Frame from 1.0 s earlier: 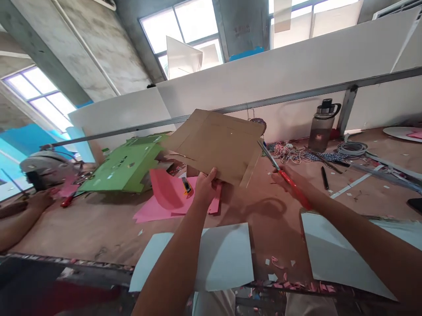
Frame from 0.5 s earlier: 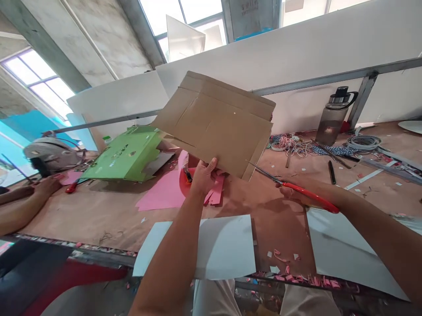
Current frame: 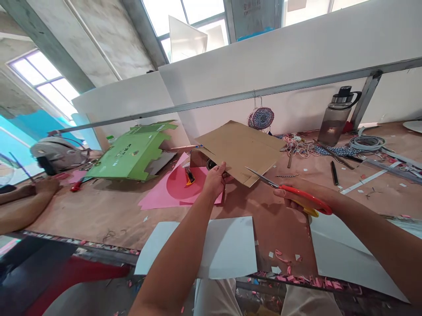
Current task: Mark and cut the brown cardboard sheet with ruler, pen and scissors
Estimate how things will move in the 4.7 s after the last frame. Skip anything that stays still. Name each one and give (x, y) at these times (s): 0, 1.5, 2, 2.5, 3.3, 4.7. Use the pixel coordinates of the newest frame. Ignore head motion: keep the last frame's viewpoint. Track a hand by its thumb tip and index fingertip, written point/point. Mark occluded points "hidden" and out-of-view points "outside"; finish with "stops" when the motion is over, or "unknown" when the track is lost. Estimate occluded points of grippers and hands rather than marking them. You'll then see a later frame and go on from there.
brown cardboard sheet: (239, 150) (222, 112) (221, 112) (222, 114) (226, 117) (230, 122)
red-handled scissors: (290, 190) (288, 191) (287, 191) (287, 192) (284, 193) (281, 196)
left hand: (227, 161)/(228, 166) (244, 170)/(243, 172) (244, 169)/(242, 173) (245, 169)/(243, 173) (242, 169)/(240, 171) (240, 170)/(237, 181)

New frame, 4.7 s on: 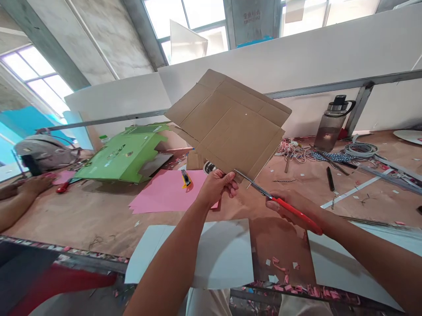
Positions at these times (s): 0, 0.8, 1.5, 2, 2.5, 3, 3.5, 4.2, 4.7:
brown cardboard sheet: (229, 126) (230, 121) (229, 118) (241, 128) (231, 123) (232, 121) (233, 120) (231, 109) (224, 101)
red-handled scissors: (280, 202) (277, 202) (275, 200) (276, 197) (275, 197) (275, 198) (273, 199) (272, 197) (271, 195)
left hand: (238, 174)/(235, 185) (242, 178)/(238, 192) (247, 180)/(241, 196) (230, 164)/(232, 175) (229, 163)/(228, 176) (229, 164)/(229, 178) (229, 163)/(229, 179) (237, 167)/(236, 187) (236, 168)/(235, 188)
right hand: (264, 208)/(279, 213) (264, 207)/(274, 211) (263, 204)/(274, 207) (263, 200)/(273, 205) unknown

